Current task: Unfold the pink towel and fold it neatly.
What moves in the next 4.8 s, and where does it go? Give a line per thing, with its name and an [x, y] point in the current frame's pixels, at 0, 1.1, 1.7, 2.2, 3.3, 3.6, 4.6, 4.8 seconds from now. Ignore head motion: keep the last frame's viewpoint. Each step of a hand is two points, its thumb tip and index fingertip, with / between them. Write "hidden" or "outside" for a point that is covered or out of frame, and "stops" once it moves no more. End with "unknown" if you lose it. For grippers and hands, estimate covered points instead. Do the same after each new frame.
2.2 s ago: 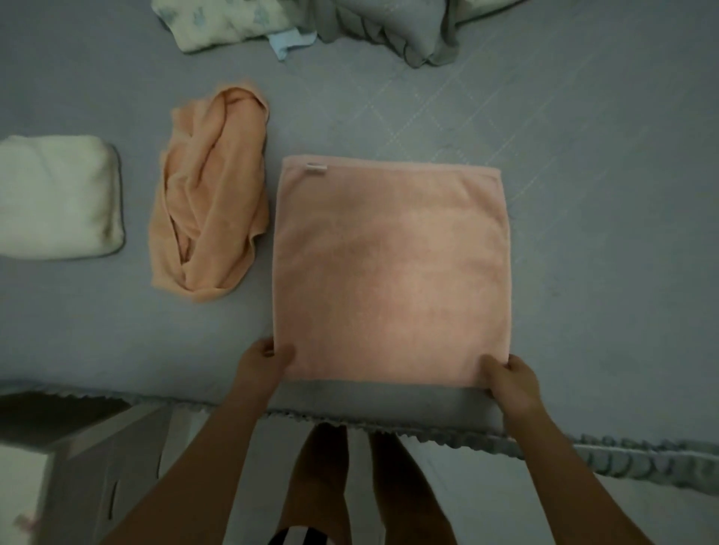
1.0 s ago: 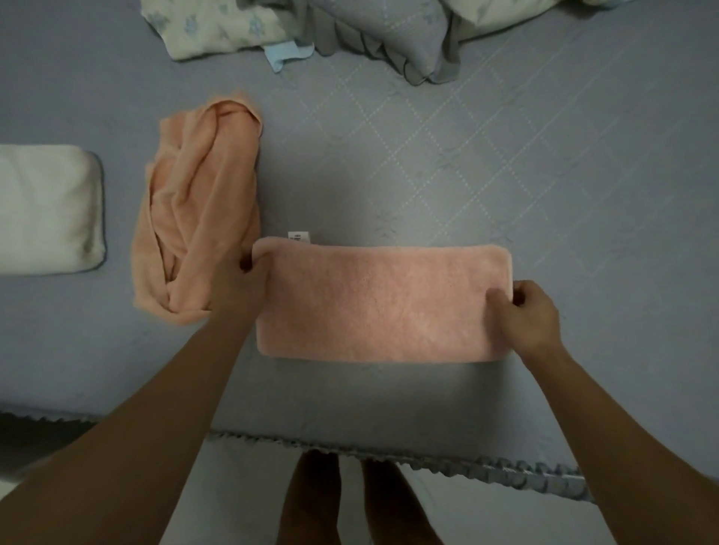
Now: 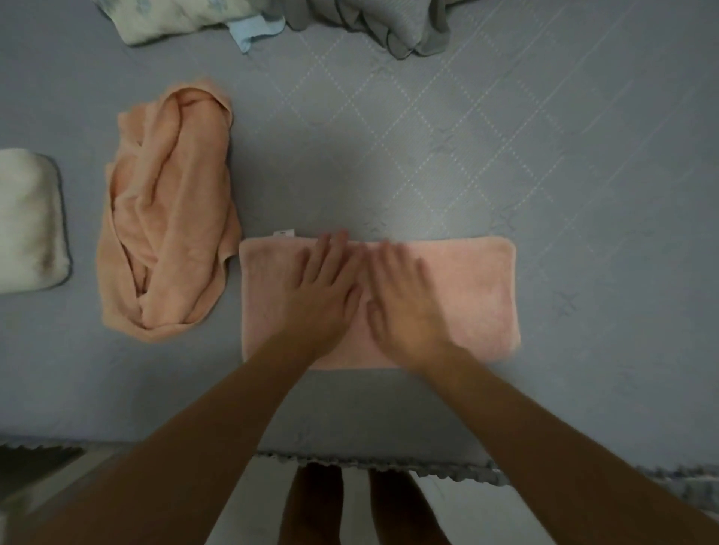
pink towel: [380, 301] [388, 316] [408, 359] [424, 321] [422, 297] [418, 299] [422, 300] [424, 304]
left hand: [351, 290]/[349, 255] [324, 381]/[308, 369] [333, 446]/[337, 433] [358, 296]/[366, 302] [365, 245]/[363, 253] [369, 240]/[360, 253] [356, 334]/[357, 338] [375, 312]/[360, 297]
right hand: [374, 304]/[376, 259] [449, 283]/[445, 288] [445, 432]/[446, 426] [478, 318]/[468, 339] [478, 251]/[481, 253] [472, 257]/[491, 241] [477, 340]/[475, 335] [471, 320]/[481, 306]

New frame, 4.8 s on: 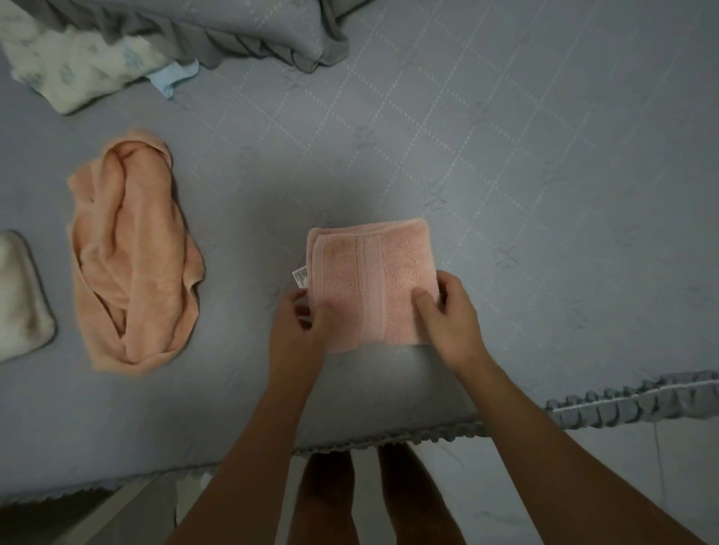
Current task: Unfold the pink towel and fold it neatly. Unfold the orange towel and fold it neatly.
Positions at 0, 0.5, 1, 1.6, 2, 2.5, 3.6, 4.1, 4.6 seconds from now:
pink towel: [372, 285] [370, 287] [369, 286] [355, 337] [65, 302] outside outside stops
orange towel: [135, 254] [135, 254] [135, 254] [135, 254] [135, 254] [135, 254] [225, 336] [179, 324] [135, 250]
left hand: [328, 301]/[315, 292] [315, 271]/[315, 283] [346, 272]/[330, 238] [296, 306]/[302, 316] outside outside [166, 354]/[169, 351] [63, 254]/[84, 253] [2, 157]/outside
right hand: [417, 290]/[425, 276] [413, 266]/[429, 264] [385, 267]/[404, 228] [399, 312]/[385, 324] [88, 287]/[92, 287] outside/[25, 305] [260, 297]/[282, 296] [213, 242]/[211, 248] [181, 221]/[199, 234]

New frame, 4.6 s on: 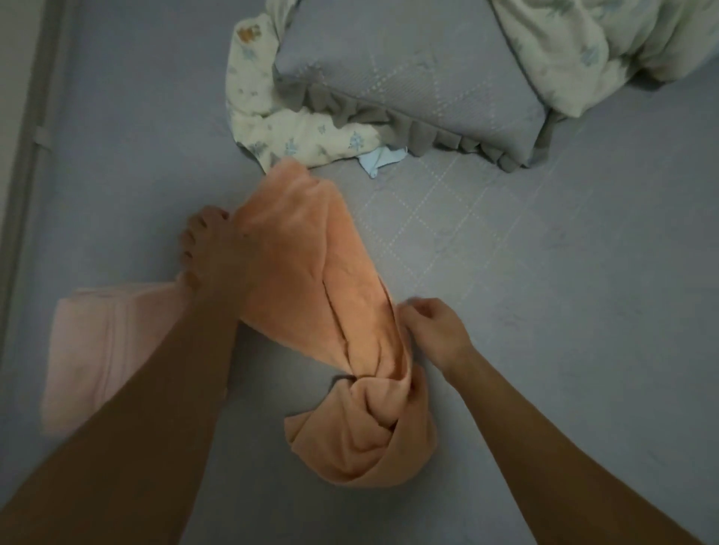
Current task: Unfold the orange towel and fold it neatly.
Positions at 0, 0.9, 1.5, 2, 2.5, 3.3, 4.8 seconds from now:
orange towel: [343, 326] [340, 331] [393, 292] [397, 303] [398, 307] [426, 371] [419, 410]
left hand: [250, 226]/[232, 224] [274, 284]/[226, 281] [306, 230]/[320, 201] [322, 210]/[323, 241] [374, 364]/[373, 374] [389, 496]/[387, 487] outside
right hand: [398, 305]/[402, 315] [396, 273]/[394, 277] [484, 212]/[489, 203] [455, 253]/[449, 267] [460, 378]/[470, 386] [473, 530]/[474, 534] [476, 526]/[488, 507]

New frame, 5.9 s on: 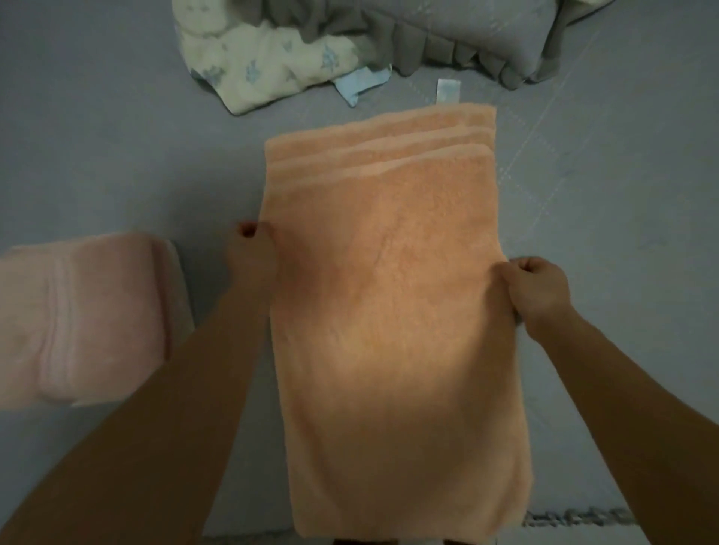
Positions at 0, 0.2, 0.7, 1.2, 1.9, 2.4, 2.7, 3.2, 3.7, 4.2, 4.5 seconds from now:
orange towel: [392, 326] [391, 315] [386, 277] [386, 299] [391, 336] [395, 361] [405, 402] [408, 384] [390, 283] [380, 246] [377, 238]
left hand: [264, 230]/[267, 229] [255, 202]/[262, 214] [253, 115]/[260, 127] [260, 135]/[256, 140] [314, 492]/[323, 507] outside outside outside [252, 193]/[250, 229] [254, 128]/[254, 151] [243, 127]/[241, 148]
right hand: [500, 268]/[499, 277] [505, 258]/[502, 270] [482, 126]/[483, 135] [482, 168]/[484, 170] [509, 476]/[520, 495] outside outside [593, 521]/[582, 531] [516, 201]/[524, 218] [478, 99]/[478, 108] [480, 84]/[480, 96]

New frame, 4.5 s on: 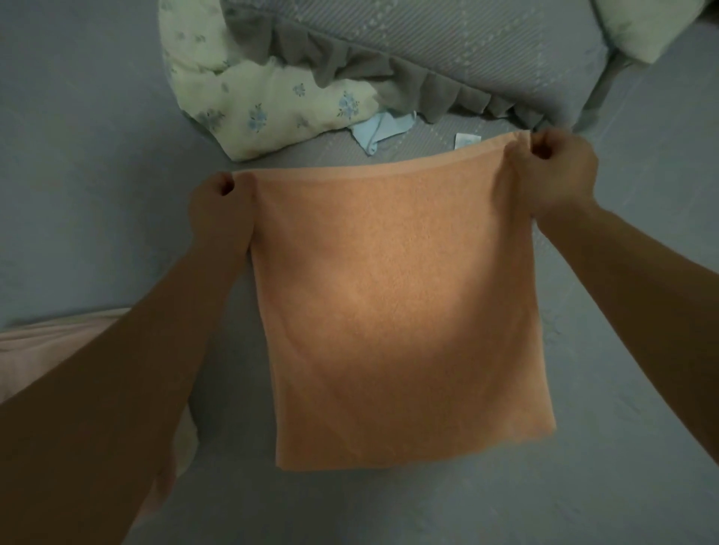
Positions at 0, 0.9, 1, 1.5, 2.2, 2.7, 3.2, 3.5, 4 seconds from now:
orange towel: [399, 309] [402, 331] [408, 363] [451, 482] [414, 377] [410, 377] [412, 395] [414, 394] [420, 393]
left hand: [246, 179]/[244, 204] [307, 454]/[311, 460] [310, 495]/[318, 502] outside [260, 345]/[267, 344] [273, 379]/[279, 406] [275, 404]/[269, 403] [378, 372]/[365, 324] [324, 370]/[301, 328]
right hand: [520, 142]/[518, 154] [544, 445]/[547, 462] [551, 472]/[555, 490] outside/[647, 533] [523, 306]/[527, 317] [536, 345]/[538, 345] [544, 387]/[553, 371] [387, 386]/[387, 333] [564, 392]/[579, 371]

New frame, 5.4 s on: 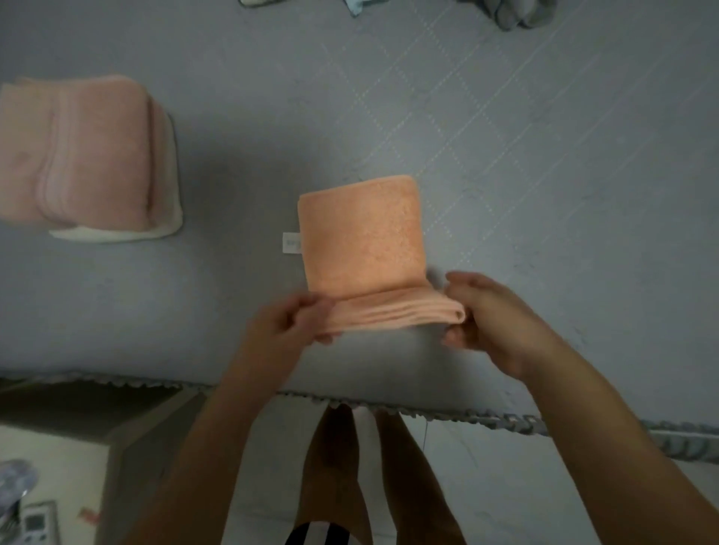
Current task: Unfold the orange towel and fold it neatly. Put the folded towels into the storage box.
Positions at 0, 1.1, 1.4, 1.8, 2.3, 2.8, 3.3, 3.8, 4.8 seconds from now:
pink towel: [79, 154] [79, 154] [79, 154] [79, 154] [79, 154] [79, 154] [111, 237] hidden hidden
orange towel: [368, 256] [365, 232] [361, 229] [363, 236] [314, 272] [60, 151] [84, 161] [103, 368] hidden
left hand: [325, 305]/[336, 306] [314, 193]/[313, 182] [357, 219]/[357, 186] [325, 219]/[290, 204] [242, 263]/[250, 263] outside [13, 173]/[75, 188] outside/[54, 357] unknown
right hand: [439, 290]/[437, 286] [406, 183]/[405, 164] [366, 228]/[371, 188] [400, 230]/[430, 199] [367, 283]/[363, 273] [114, 158]/[140, 175] [114, 174]/[126, 181] [148, 472]/[196, 404] unknown

